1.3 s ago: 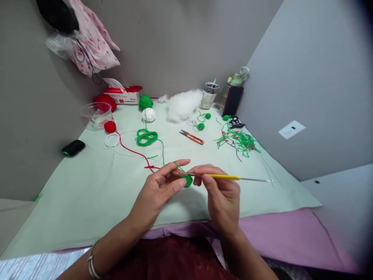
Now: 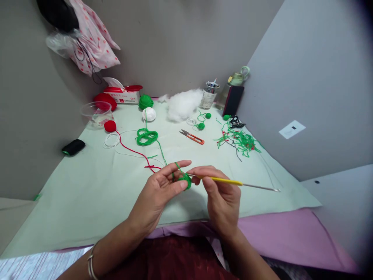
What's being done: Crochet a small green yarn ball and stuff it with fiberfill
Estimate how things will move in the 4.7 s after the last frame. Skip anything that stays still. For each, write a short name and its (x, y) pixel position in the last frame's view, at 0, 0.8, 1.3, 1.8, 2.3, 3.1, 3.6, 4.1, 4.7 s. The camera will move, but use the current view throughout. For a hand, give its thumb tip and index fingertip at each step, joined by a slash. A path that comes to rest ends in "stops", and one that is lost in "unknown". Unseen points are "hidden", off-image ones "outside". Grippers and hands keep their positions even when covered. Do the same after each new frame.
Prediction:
yellow-handled crochet hook: (228, 182) (224, 169) (221, 200) (232, 181) (213, 201) (229, 172) (233, 177) (235, 183) (233, 176)
small green crochet piece: (186, 181) (185, 181) (184, 178) (179, 179) (181, 177) (183, 180) (185, 180) (180, 175) (183, 179)
left hand: (192, 178)/(189, 160) (187, 179)/(187, 162) (187, 175)/(188, 162) (187, 176)/(184, 158) (190, 177)/(187, 157) (186, 178)/(185, 162) (190, 179)/(187, 157) (186, 172)/(189, 162) (186, 177)/(185, 160)
right hand: (204, 175)/(195, 175) (210, 169)/(199, 172) (199, 183)/(188, 178) (207, 175)/(198, 175) (193, 183)/(187, 177) (209, 172)/(199, 173) (209, 176)/(200, 175) (205, 176)/(198, 173) (209, 174)/(198, 173)

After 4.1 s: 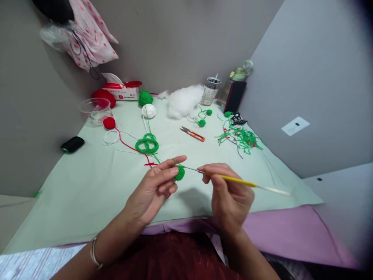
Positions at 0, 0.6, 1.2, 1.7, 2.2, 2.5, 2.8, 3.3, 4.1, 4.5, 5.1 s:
yellow-handled crochet hook: (236, 180) (233, 174) (227, 179) (232, 176) (235, 176) (243, 186) (229, 182) (228, 179) (236, 176) (208, 208) (227, 164)
small green crochet piece: (180, 173) (182, 176) (187, 178) (184, 174) (183, 178) (184, 176) (187, 177) (189, 178) (184, 178) (183, 180) (186, 176)
left hand: (186, 170)/(189, 160) (186, 174)/(184, 158) (192, 175)/(189, 156) (188, 170)/(187, 155) (187, 175)/(186, 158) (188, 172)/(189, 158) (192, 175)/(189, 156) (190, 173)/(189, 156) (188, 172)/(187, 158) (189, 172)/(189, 158) (186, 172)/(187, 159)
right hand: (206, 174)/(198, 170) (209, 171)/(198, 170) (203, 172)/(194, 171) (207, 171)/(199, 170) (207, 173)/(197, 171) (208, 177)/(198, 174) (196, 176)/(187, 173) (206, 171)/(196, 169) (208, 173)/(198, 172) (191, 181)/(182, 175) (213, 164)/(201, 167)

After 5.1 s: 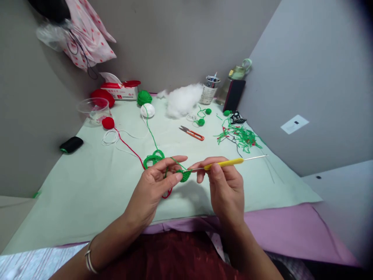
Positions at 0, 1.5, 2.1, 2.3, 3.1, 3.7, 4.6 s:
yellow-handled crochet hook: (226, 163) (226, 166) (209, 217) (230, 185) (229, 172) (231, 169) (227, 178)
left hand: (185, 172)/(186, 158) (186, 172)/(187, 160) (185, 172)/(182, 156) (183, 169)/(185, 157) (185, 169)/(184, 155) (184, 173)/(184, 160) (191, 173)/(187, 151)
right hand: (212, 163)/(200, 166) (207, 166)/(198, 166) (191, 184)/(180, 179) (201, 175)/(190, 172) (206, 169)/(195, 169) (208, 169)/(197, 169) (199, 171)/(191, 170)

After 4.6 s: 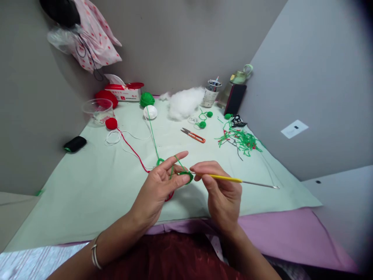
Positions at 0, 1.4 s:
yellow-handled crochet hook: (229, 180) (180, 156)
small green crochet piece: (188, 177) (151, 157)
left hand: (194, 174)/(190, 153) (159, 142)/(164, 138)
right hand: (202, 173)/(194, 171) (171, 157)/(169, 143)

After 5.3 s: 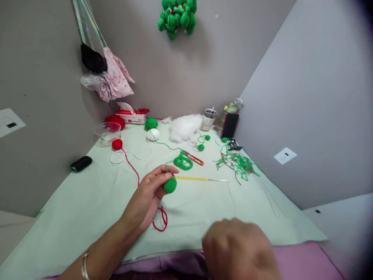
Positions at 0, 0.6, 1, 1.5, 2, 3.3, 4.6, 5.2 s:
yellow-handled crochet hook: (195, 179) (219, 198) (224, 204) (228, 226) (227, 215) (225, 189) (223, 198) (222, 192)
small green crochet piece: (170, 184) (190, 200) (188, 199) (187, 200) (192, 203) (187, 200) (188, 201) (186, 199)
left hand: (176, 173)/(176, 172) (192, 200)/(194, 180) (194, 198)/(191, 178) (192, 192)/(191, 178) (199, 195)/(197, 179) (191, 199)/(191, 178) (192, 197)/(188, 171) (190, 194)/(187, 172)

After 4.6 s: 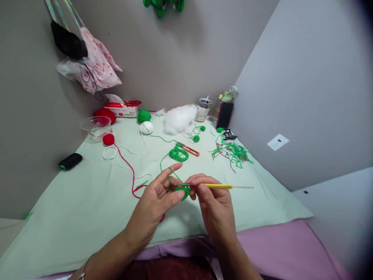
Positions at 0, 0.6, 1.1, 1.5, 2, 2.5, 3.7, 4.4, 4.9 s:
yellow-handled crochet hook: (218, 186) (217, 181) (216, 181) (215, 179) (216, 184) (217, 179) (225, 180) (234, 204) (231, 210)
left hand: (187, 188)/(183, 162) (185, 184)/(181, 163) (186, 186)/(182, 164) (185, 187)/(182, 166) (184, 184)/(177, 162) (183, 185)/(177, 163) (185, 186)/(181, 165) (185, 187)/(177, 167) (186, 186)/(176, 165)
right hand: (198, 182)/(191, 184) (202, 177)/(194, 181) (203, 178)/(195, 181) (204, 176)/(197, 183) (199, 181)/(191, 182) (204, 175)/(196, 179) (210, 178)/(200, 185) (202, 193)/(191, 199) (196, 194)/(187, 191)

